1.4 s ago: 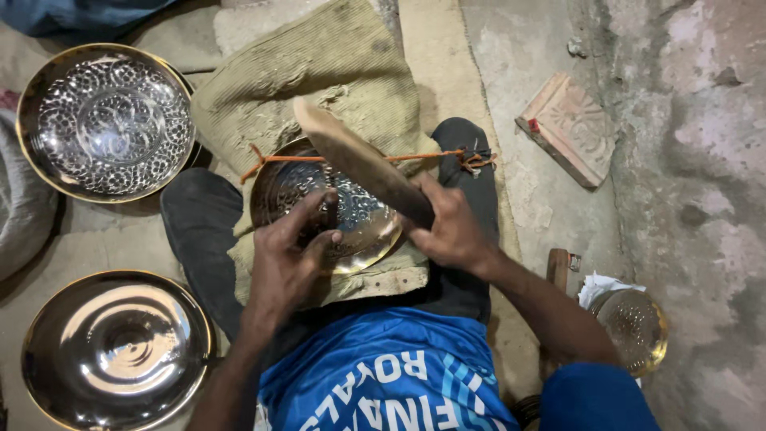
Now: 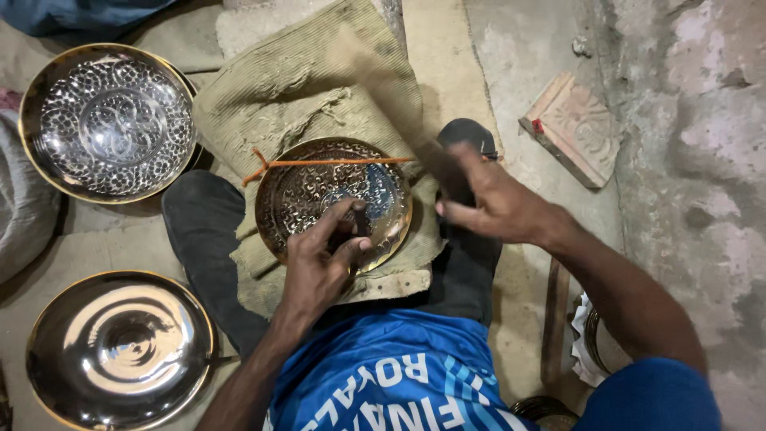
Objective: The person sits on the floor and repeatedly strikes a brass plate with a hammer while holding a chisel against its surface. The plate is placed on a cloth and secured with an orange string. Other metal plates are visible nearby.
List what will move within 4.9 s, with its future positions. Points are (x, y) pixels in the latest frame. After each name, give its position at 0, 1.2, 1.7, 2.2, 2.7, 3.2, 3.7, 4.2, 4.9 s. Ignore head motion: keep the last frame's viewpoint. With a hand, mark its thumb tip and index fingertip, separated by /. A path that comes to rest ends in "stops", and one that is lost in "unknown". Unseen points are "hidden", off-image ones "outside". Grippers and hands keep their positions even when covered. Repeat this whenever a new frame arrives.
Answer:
wooden mallet stick: (405, 117) (446, 118) (412, 140) (410, 172) (440, 170) (429, 187) (399, 209) (392, 195) (444, 191)
left hand: (368, 242)/(359, 201) (370, 245)/(365, 200) (367, 243)/(363, 198) (367, 244)/(361, 201) (366, 247)/(367, 208) (368, 248)/(368, 204) (371, 245)/(375, 216) (369, 244)/(362, 201) (365, 244)/(360, 201)
right hand: (440, 205)/(436, 148) (447, 204)/(459, 167) (449, 208)/(450, 163) (454, 225)/(449, 180) (466, 234)/(468, 186) (469, 249)/(463, 206) (460, 256)/(446, 215) (449, 246)/(440, 199) (455, 229)/(453, 178)

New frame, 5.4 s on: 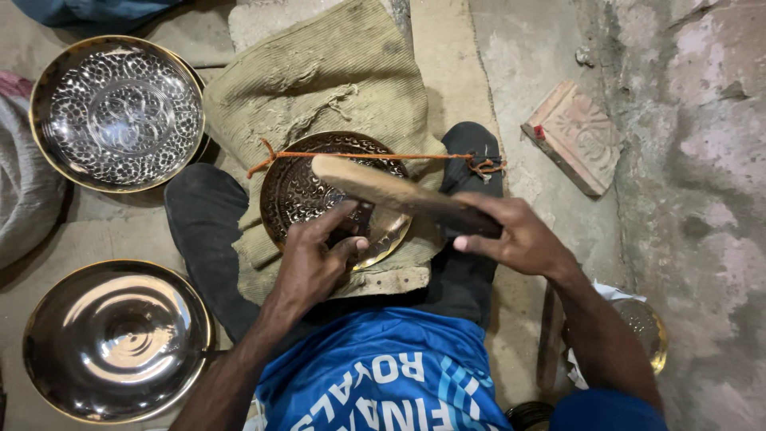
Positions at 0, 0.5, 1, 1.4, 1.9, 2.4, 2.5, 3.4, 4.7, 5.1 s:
wooden mallet stick: (405, 196) (419, 182) (429, 185) (449, 171) (482, 207) (470, 200) (438, 210) (430, 193) (427, 206) (466, 171)
left hand: (366, 242)/(359, 200) (364, 246)/(364, 202) (366, 246)/(367, 201) (365, 247)/(367, 206) (362, 252)/(370, 206) (362, 248)/(375, 207) (363, 246)/(371, 201) (361, 244)/(363, 200) (360, 244)/(358, 199) (369, 243)/(366, 200)
right hand: (457, 249)/(448, 207) (459, 238)/(462, 200) (449, 247)/(455, 197) (460, 243)/(467, 199) (465, 260)/(479, 227) (456, 254)/(461, 230) (466, 264)/(466, 231) (460, 251)/(459, 214) (473, 252)/(461, 204) (482, 221)/(470, 180)

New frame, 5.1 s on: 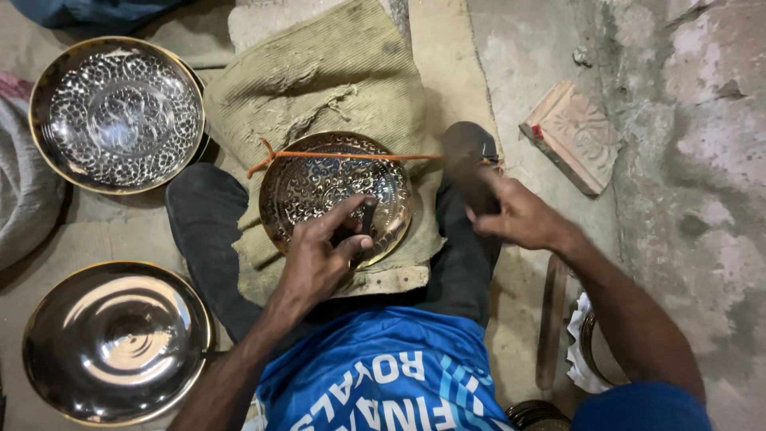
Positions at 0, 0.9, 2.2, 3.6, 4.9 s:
wooden mallet stick: (464, 170) (455, 171) (440, 188) (422, 162) (404, 183)
right hand: (481, 220)/(469, 179) (464, 233)/(463, 174) (471, 245)/(468, 211) (458, 218)/(456, 172) (466, 229)/(456, 195)

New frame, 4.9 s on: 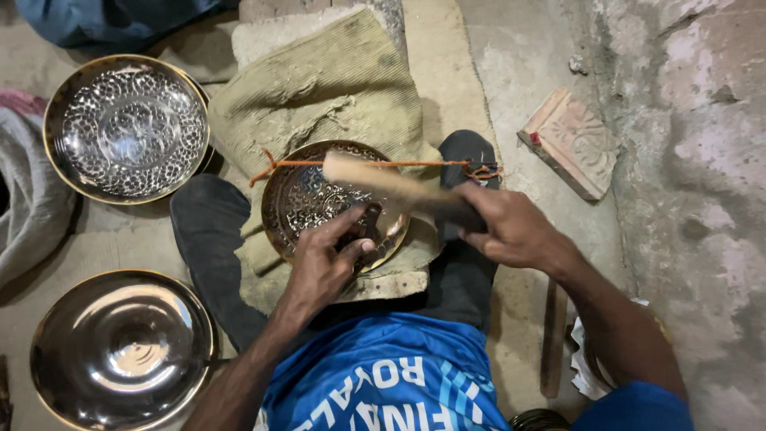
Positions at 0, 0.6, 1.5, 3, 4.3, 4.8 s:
wooden mallet stick: (405, 192) (424, 191) (408, 192) (417, 178) (464, 123) (432, 153)
right hand: (466, 236)/(456, 202) (460, 239)/(447, 194) (468, 234)/(452, 199) (469, 226)/(459, 178) (457, 209)/(458, 172) (472, 226)/(469, 177)

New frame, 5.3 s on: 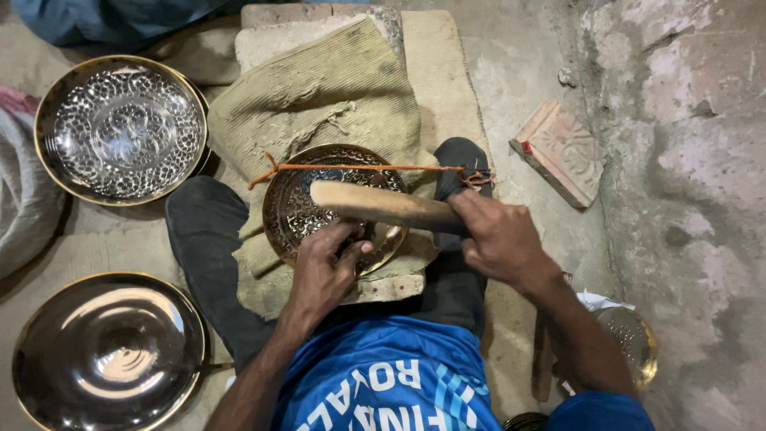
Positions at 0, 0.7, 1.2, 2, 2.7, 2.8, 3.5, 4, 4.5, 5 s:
wooden mallet stick: (390, 207) (446, 95) (444, 125) (388, 194) (378, 200) (378, 191) (379, 180) (404, 177) (382, 202) (382, 205)
small metal chisel: (366, 231) (366, 219) (366, 220) (366, 223) (365, 227) (360, 225) (334, 220) (358, 236) stops
left hand: (367, 244)/(368, 225) (372, 239)/(365, 201) (371, 240)/(365, 203) (369, 241)/(364, 210) (371, 241)/(366, 223) (365, 243)/(362, 211) (342, 245)/(337, 209) (357, 263)/(360, 219) (358, 256)/(351, 209) (357, 252)/(352, 214)
right hand: (474, 238)/(456, 199) (439, 191)/(444, 150) (441, 195)/(443, 150) (460, 215)/(438, 182) (447, 229)/(440, 192) (433, 227)/(425, 193) (398, 240)/(408, 220) (431, 251)/(436, 198) (443, 248)/(426, 203) (437, 244)/(423, 202)

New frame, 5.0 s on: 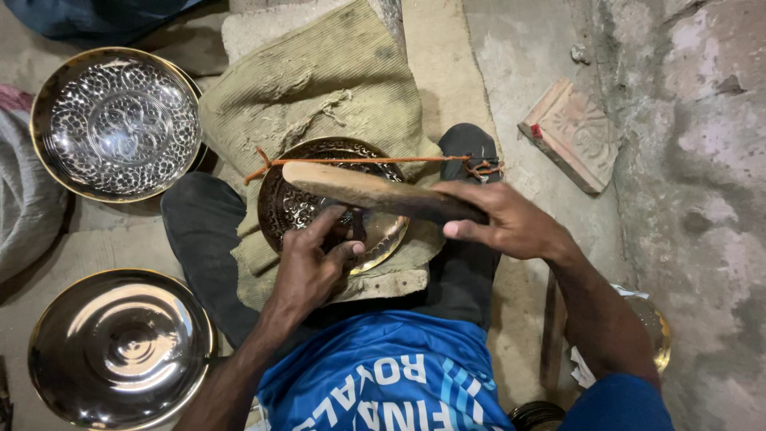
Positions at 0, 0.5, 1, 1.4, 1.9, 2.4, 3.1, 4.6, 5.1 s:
wooden mallet stick: (385, 195) (391, 183) (405, 169) (398, 194) (422, 184) (419, 216) (406, 209) (405, 178) (406, 173)
small metal chisel: (357, 225) (358, 224) (357, 224) (360, 225) (362, 226) (376, 232) (375, 234) (368, 220) (370, 220)
left hand: (361, 243)/(355, 204) (360, 247)/(352, 204) (358, 251)/(356, 208) (362, 250)/(356, 207) (363, 252)/(362, 205) (370, 255)/(383, 218) (375, 256)/(381, 220) (372, 245)/(364, 200) (371, 247)/(365, 204)
right hand: (442, 235)/(427, 191) (450, 228)/(437, 184) (456, 225)/(448, 178) (456, 240)/(444, 198) (470, 239)/(464, 195) (461, 268)/(455, 228) (463, 257)/(452, 214) (462, 228)/(450, 182) (462, 224)/(453, 178)

